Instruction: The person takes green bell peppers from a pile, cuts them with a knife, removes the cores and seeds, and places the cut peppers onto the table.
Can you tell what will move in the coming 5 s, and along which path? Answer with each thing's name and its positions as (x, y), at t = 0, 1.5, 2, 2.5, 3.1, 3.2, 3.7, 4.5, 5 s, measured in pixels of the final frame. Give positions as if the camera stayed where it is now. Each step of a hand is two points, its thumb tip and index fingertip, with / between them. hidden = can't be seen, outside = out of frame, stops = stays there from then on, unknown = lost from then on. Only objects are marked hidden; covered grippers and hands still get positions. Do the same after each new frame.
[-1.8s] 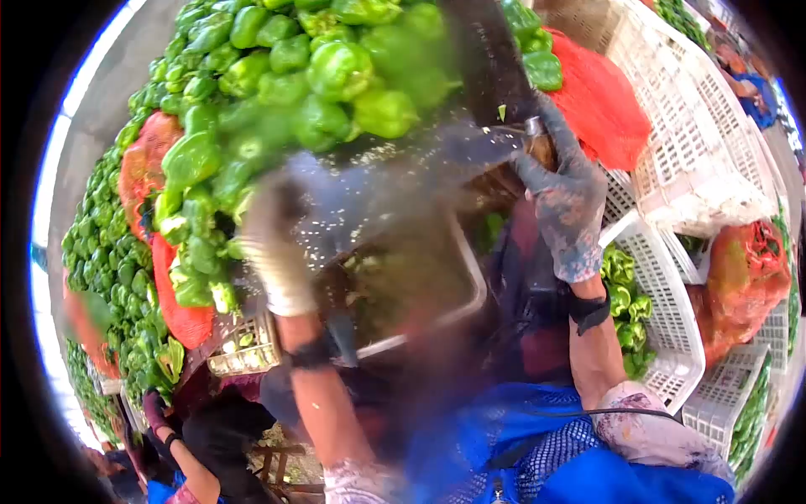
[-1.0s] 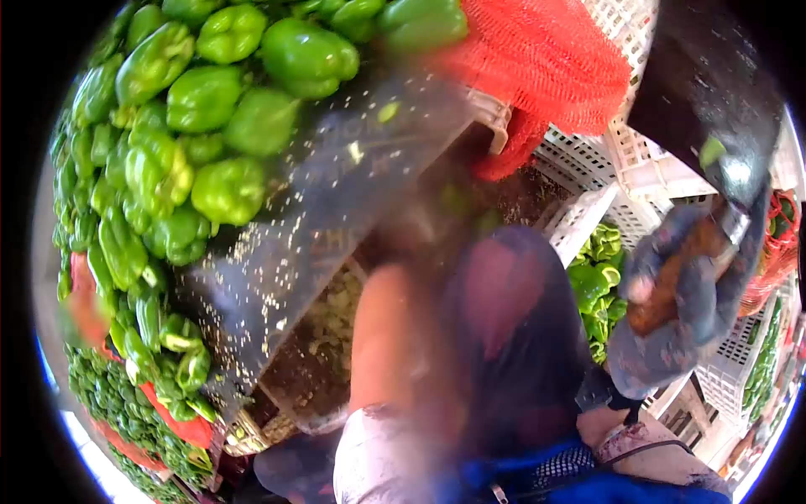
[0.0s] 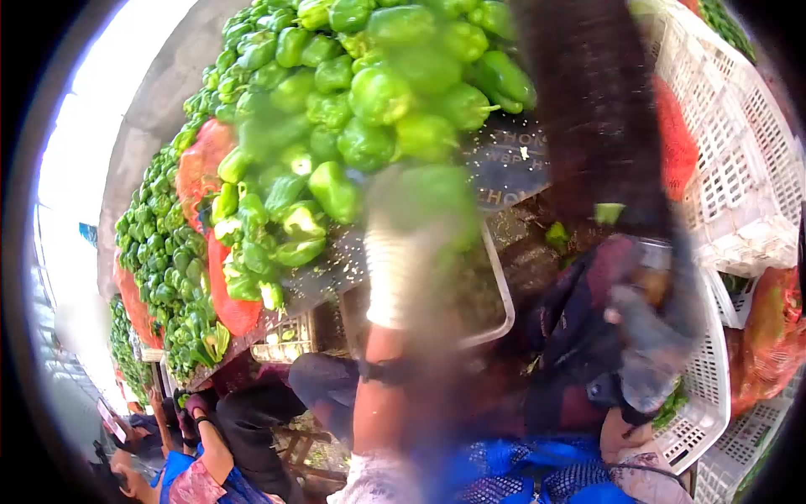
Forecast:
cleaver with wooden handle: (598, 139) (365, 252) (331, 282) (274, 246) (342, 198) (340, 195) (341, 199) (273, 152) (337, 195)
green bell pepper: (435, 204) (348, 219) (313, 257) (234, 238) (230, 251) (236, 253) (237, 238) hidden hidden
left hand: (456, 215)/(418, 169) (346, 253)/(338, 241) (279, 282)/(304, 259) (216, 255)/(208, 257) (217, 263)/(203, 267) (211, 272)/(202, 278) (220, 254)/(217, 255) (337, 200)/(333, 191) (348, 194)/(323, 190)
right hand: (613, 297)/(666, 214) (401, 278)/(371, 246) (403, 324)/(353, 288) (351, 297)/(308, 264) (393, 244)/(376, 202) (393, 247)/(376, 204) (400, 255)/(383, 210) (348, 197)/(314, 158) (377, 215)/(350, 195)

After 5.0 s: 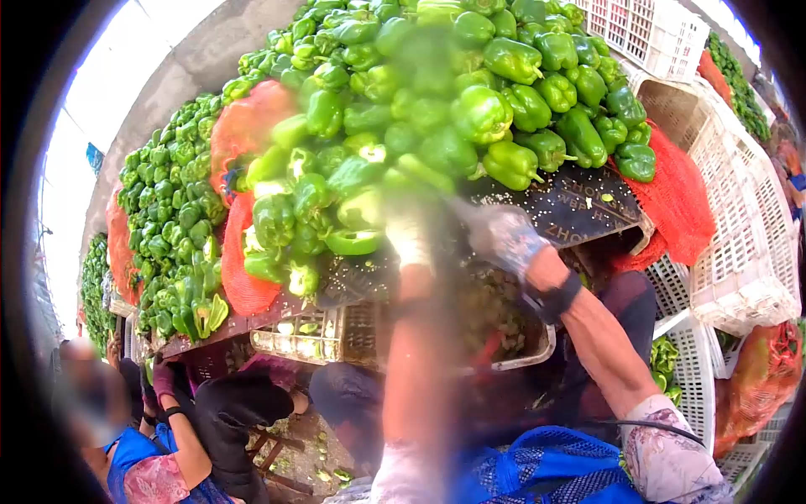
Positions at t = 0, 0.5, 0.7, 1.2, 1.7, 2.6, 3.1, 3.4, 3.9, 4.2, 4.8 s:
cleaver with wooden handle: (438, 192) (466, 206) (426, 191) (460, 168) (455, 189) (448, 182) (475, 172) (477, 200) (450, 225) (478, 222) (450, 165)
green bell pepper: (416, 180) (399, 179) (375, 174) (291, 134) hidden hidden hidden hidden hidden hidden hidden
green bell pepper: hidden hidden hidden hidden (328, 100) (301, 102) (430, 200) (437, 206) (425, 204) (422, 207) (324, 130)
left hand: (429, 196)/(400, 184) (426, 170)/(400, 172) (402, 173)/(386, 170) (291, 151)/(279, 146) (339, 111)/(316, 89) (310, 115)/(295, 89) (426, 194)/(408, 190) (425, 197)/(417, 198) (417, 211)/(405, 211) (429, 205)/(409, 200) (338, 142)/(313, 122)
right hand: (475, 222)/(451, 195) (505, 246)/(489, 207) (493, 260)/(471, 214) (511, 232)/(499, 183) (500, 241)/(488, 199) (492, 224)/(482, 204) (513, 231)/(507, 188) (514, 248)/(502, 206) (472, 251)/(460, 231) (519, 262)/(501, 222) (495, 214)/(478, 171)

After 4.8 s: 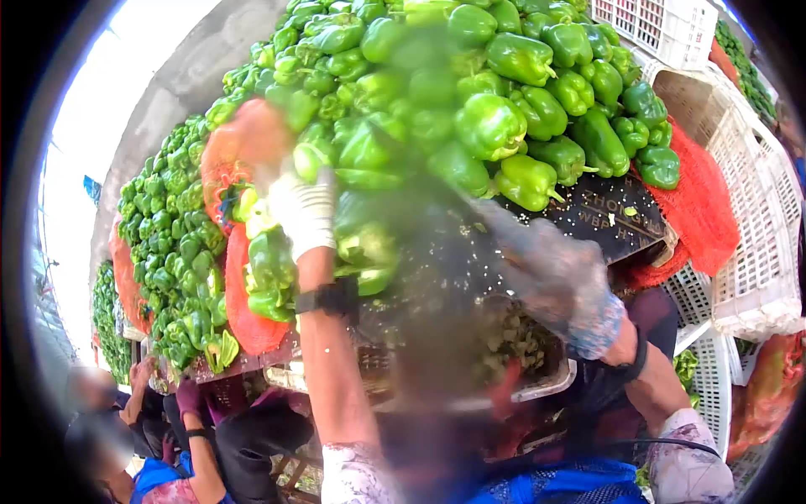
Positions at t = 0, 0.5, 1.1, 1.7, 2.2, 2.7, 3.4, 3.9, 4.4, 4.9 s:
cleaver with wooden handle: (460, 212) (526, 217) (527, 271) (498, 267) (516, 273) (485, 238) (596, 164) (523, 299) (481, 205) (551, 243)
green bell pepper: hidden (361, 108) (450, 245) (451, 241) (451, 241) (327, 170) (364, 161) stops
green bell pepper: hidden hidden (456, 172) (456, 172) (456, 172) (456, 172) (473, 155) (446, 255) (458, 239) (448, 237)
left hand: (329, 174)/(298, 154) (387, 132)/(351, 92) (459, 255)/(426, 232) (454, 265)/(428, 244) (449, 260)/(417, 254) (348, 177)/(292, 186) (531, 154)/(487, 102) (506, 293)/(438, 241) (486, 287)/(443, 232) (462, 273)/(413, 237)
right hand: (514, 266)/(494, 220) (571, 297)/(570, 245) (556, 323)/(550, 280) (517, 290)/(504, 270) (556, 316)/(548, 272) (541, 296)/(531, 253) (619, 268)/(635, 220) (544, 342)/(543, 303) (538, 295)/(534, 274) (574, 303)/(572, 260)

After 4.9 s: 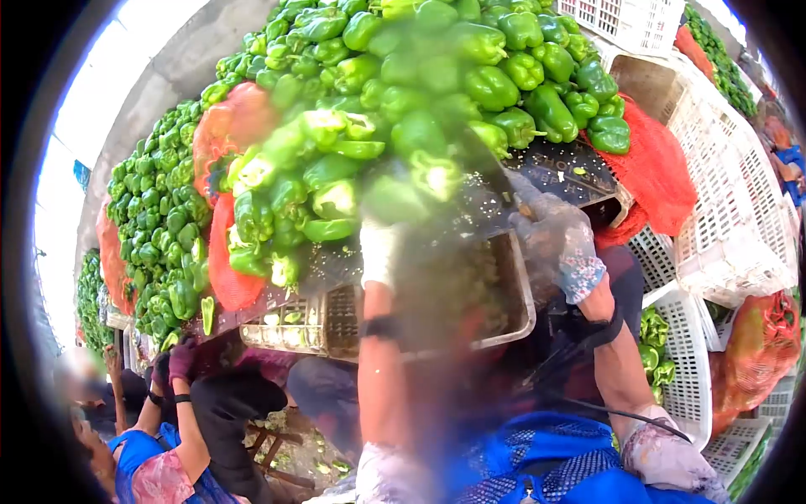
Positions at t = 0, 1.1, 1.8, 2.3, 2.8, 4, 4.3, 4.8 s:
cleaver with wooden handle: (485, 170) (492, 134) (493, 143) (485, 178) (467, 193) (390, 64) (544, 127) (548, 147)
green bell pepper: (409, 192) (286, 131) (265, 157) (265, 157) (265, 157) hidden hidden hidden
green bell pepper: (418, 135) (418, 135) (431, 129) (444, 174) (447, 172) (288, 90) hidden hidden
light green bell pepper: (486, 140) (486, 140) (486, 140) (486, 140) (486, 140) (486, 140) (486, 140) (433, 153)
left hand: (418, 216)/(377, 187) (271, 136)/(256, 127) (453, 151)/(422, 106) (466, 207)/(427, 149) (458, 216)/(414, 163) (316, 91)/(274, 90) (473, 147)/(447, 113) (462, 172)/(422, 131)
right hand: (512, 222)/(506, 185) (526, 194)/(528, 159) (525, 210)/(528, 170) (508, 221)/(508, 180) (484, 218)/(474, 194) (465, 133)/(452, 84) (566, 186)/(572, 149) (565, 204)/(573, 168)

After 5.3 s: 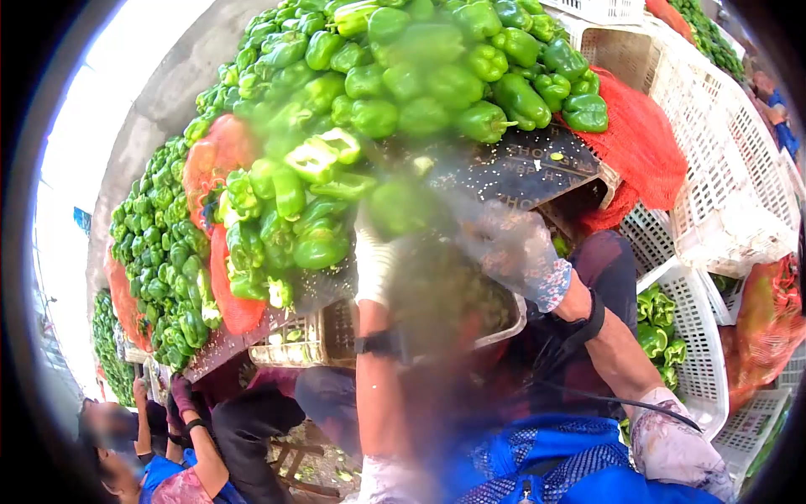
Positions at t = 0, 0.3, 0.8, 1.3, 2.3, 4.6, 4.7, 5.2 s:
cleaver with wooden handle: (426, 195) (422, 222) (432, 218) (427, 208) (492, 130) (470, 131) (475, 141) (472, 174)
light green bell pepper: (401, 207) (398, 208) (393, 209) (384, 206) (351, 111) hidden hidden hidden
green bell pepper: hidden hidden hidden hidden (424, 118) (245, 131) (241, 136) hidden
left hand: (424, 233)/(370, 189) (405, 228)/(372, 204) (398, 237)/(373, 214) (389, 198)/(378, 194) (371, 103)/(354, 98) (237, 138)/(255, 126) (316, 130)/(318, 123) (404, 171)/(401, 166)
right hand: (466, 237)/(453, 197) (450, 240)/(441, 224) (446, 242)/(439, 224) (469, 246)/(457, 212) (526, 195)/(530, 158) (509, 197)/(510, 155) (510, 202)/(511, 163) (495, 211)/(493, 170)

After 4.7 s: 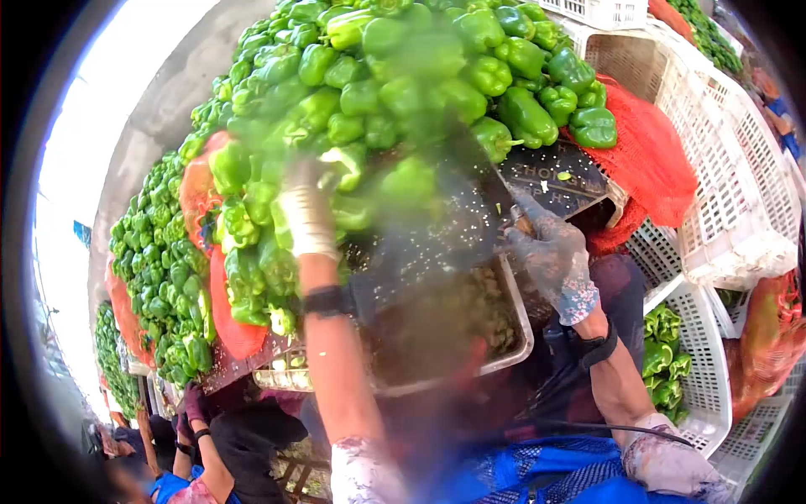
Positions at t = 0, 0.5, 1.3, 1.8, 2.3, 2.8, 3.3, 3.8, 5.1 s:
cleaver with wooden handle: (481, 170) (478, 208) (453, 190) (461, 212) (445, 184) (406, 216) (478, 38) (510, 157) (491, 181)
green bell pepper: (408, 184) (422, 183) (424, 179) (435, 183) (429, 176) (219, 133) hidden hidden hidden
green bell pepper: hidden hidden hidden hidden hidden hidden (403, 134) (412, 153) (428, 200)
left hand: (310, 158)/(312, 149) (404, 195)/(402, 189) (414, 174)/(407, 166) (395, 190)/(388, 188) (426, 185)/(414, 175) (210, 143)/(224, 133) (391, 138)/(390, 136) (422, 156)/(410, 146) (452, 217)/(399, 173)
right hand: (518, 236)/(519, 194) (503, 247)/(500, 203) (457, 208)/(455, 207) (482, 245)/(477, 213) (488, 250)/(477, 207) (434, 243)/(413, 197) (506, 92)/(499, 51) (540, 229)/(542, 184) (527, 249)/(529, 203)

